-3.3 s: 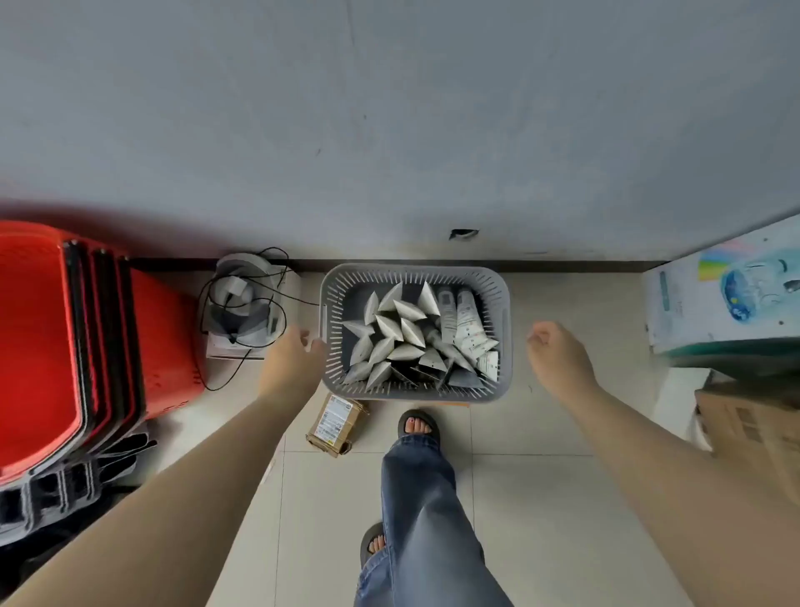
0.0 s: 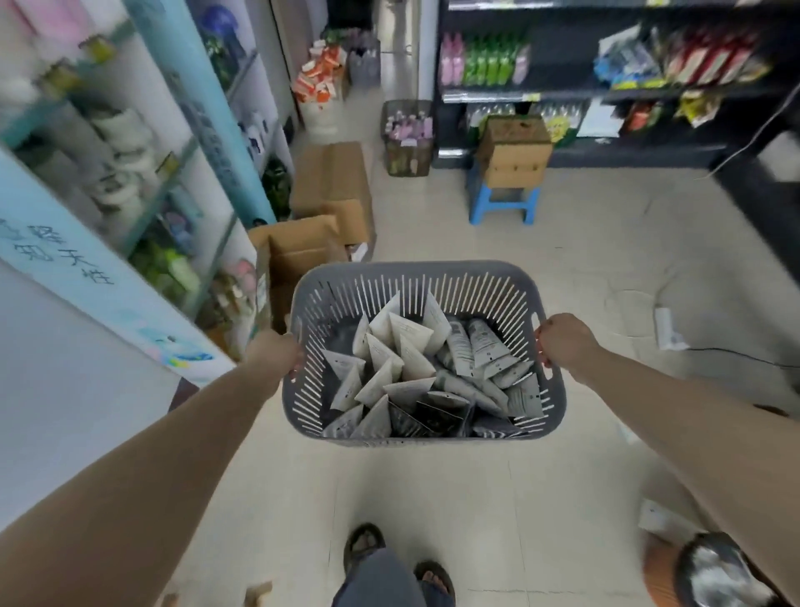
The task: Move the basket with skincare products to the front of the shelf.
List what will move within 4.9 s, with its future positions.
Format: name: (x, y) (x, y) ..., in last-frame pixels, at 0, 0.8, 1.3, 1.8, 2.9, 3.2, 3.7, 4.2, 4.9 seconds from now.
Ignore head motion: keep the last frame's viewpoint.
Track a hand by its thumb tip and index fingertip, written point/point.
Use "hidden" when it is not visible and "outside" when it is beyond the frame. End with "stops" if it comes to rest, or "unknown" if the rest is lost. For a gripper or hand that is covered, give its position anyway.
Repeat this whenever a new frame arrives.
gray slotted plastic basket: (422, 353) (514, 203) (546, 136) (547, 104) (536, 83) (533, 85) (530, 78) (527, 76) (524, 83)
left hand: (288, 349)/(298, 356) (433, 162)/(440, 159) (473, 115)/(480, 117) (488, 80)/(493, 82) (489, 63)/(496, 65) (487, 64)/(493, 68) (487, 61)/(493, 60) (487, 54)/(493, 54) (487, 61)/(493, 58)

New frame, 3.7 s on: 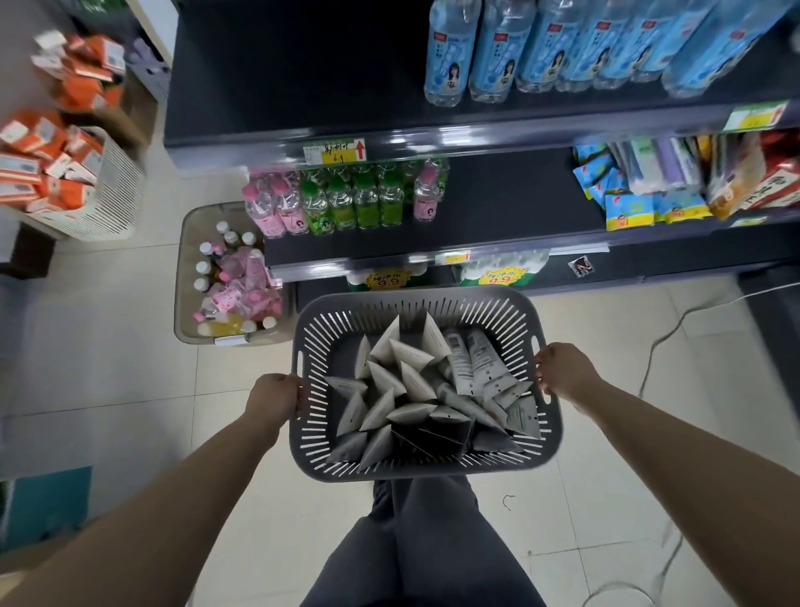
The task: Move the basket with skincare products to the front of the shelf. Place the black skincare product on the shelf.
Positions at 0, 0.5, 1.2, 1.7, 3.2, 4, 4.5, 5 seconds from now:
gray slotted plastic basket: (424, 383) (423, 324) (422, 304) (416, 304) (415, 308) (415, 301) stops
left hand: (294, 386)/(308, 398) (301, 334)/(316, 340) (313, 323)/(325, 325) (313, 324)/(325, 326) (308, 345)/(317, 343) (362, 385)/(363, 396) (403, 367)/(401, 378) (392, 376)/(394, 378)
right hand: (542, 360)/(534, 367) (535, 314)/(526, 321) (521, 306)/(511, 309) (513, 311)/(506, 315) (523, 296)/(522, 305) (450, 328)/(442, 332) (441, 362)/(437, 375) (444, 367)/(449, 366)

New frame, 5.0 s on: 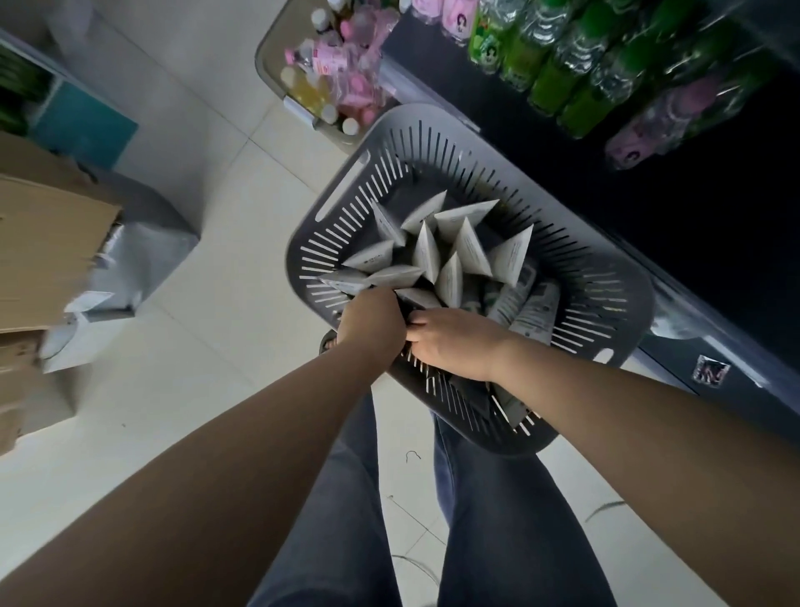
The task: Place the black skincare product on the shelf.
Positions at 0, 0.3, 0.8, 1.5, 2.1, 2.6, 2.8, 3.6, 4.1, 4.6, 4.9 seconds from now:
left hand: (381, 311)/(384, 312) (382, 312)/(384, 313) (382, 311)/(374, 318) (310, 167)/(314, 158) unknown
right hand: (443, 356)/(446, 363) (438, 350)/(444, 357) (436, 336)/(427, 343) (465, 197)/(441, 190) unknown

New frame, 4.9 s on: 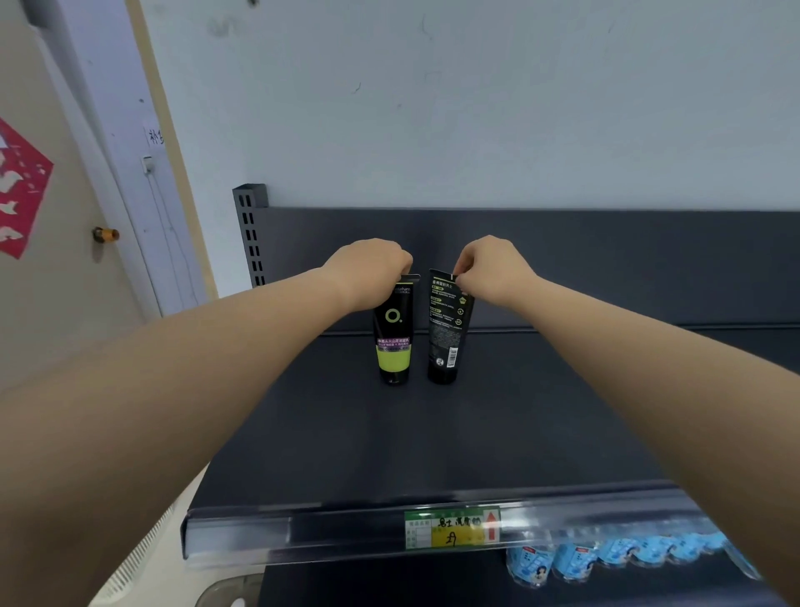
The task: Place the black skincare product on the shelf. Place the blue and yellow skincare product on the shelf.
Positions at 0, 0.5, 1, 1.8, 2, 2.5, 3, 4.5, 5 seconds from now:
left hand: (384, 267)/(393, 276) (386, 267)/(395, 276) (386, 268)/(396, 277) (386, 267)/(401, 270) (386, 267)/(402, 272) (397, 283)/(407, 258) (429, 439)/(424, 385) outside outside
right hand: (470, 276)/(455, 280) (472, 264)/(446, 276) (454, 271)/(446, 277) (459, 269)/(454, 274) (459, 269)/(451, 274) (460, 283)/(454, 259) (479, 439)/(455, 375) outside outside

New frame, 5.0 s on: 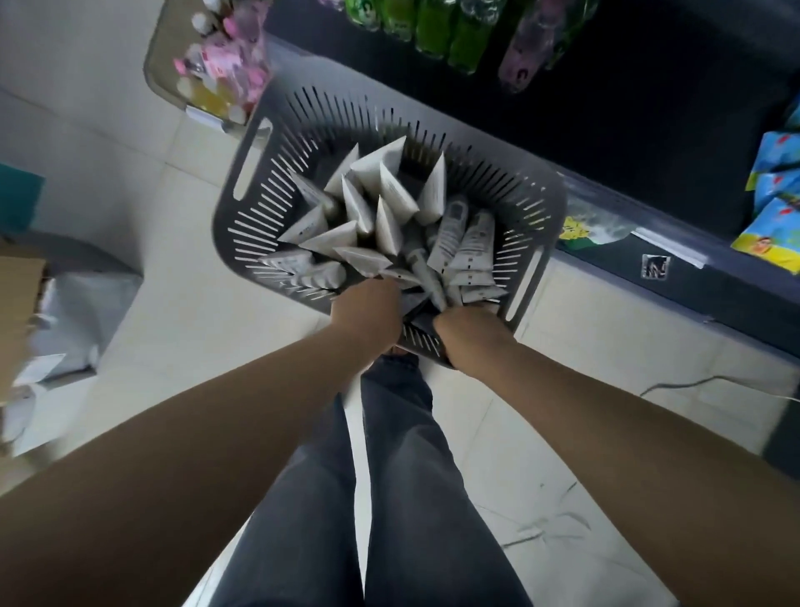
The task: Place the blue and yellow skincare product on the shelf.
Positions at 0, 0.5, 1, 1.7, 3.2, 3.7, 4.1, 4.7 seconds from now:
blue and yellow Nivea tube: hidden hidden (402, 301) (392, 190) hidden hidden hidden hidden
blue and yellow Nivea tube: hidden hidden (430, 322) (491, 218) hidden hidden hidden hidden
left hand: (387, 305)/(386, 302) (397, 304)/(395, 299) (375, 281)/(374, 277) (339, 109)/(359, 121) unknown
right hand: (457, 334)/(444, 326) (449, 328)/(436, 318) (458, 319)/(452, 312) (551, 185)/(560, 204) unknown

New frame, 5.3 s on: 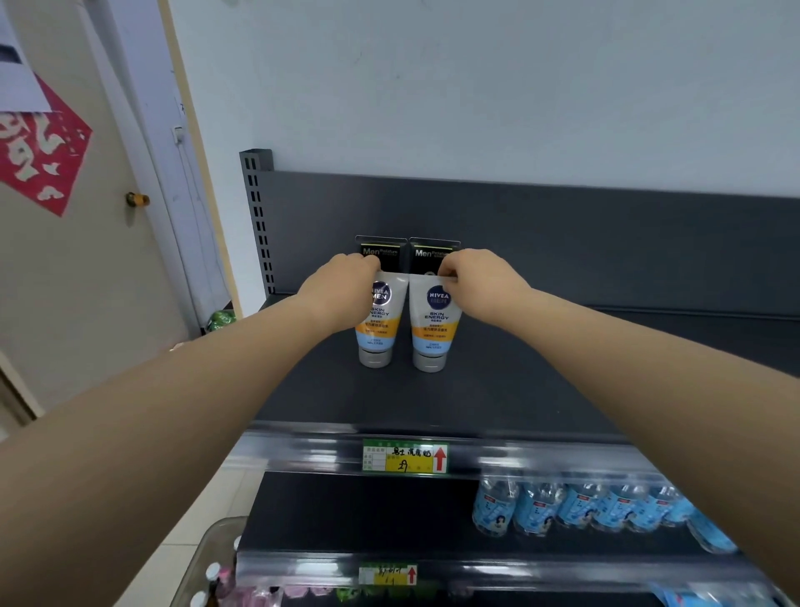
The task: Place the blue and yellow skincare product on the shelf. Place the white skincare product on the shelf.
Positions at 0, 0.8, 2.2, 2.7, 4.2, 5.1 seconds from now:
left hand: (355, 287)/(368, 279) (375, 362)/(369, 306) outside outside outside outside
right hand: (457, 280)/(443, 279) (427, 361)/(418, 303) outside outside outside outside

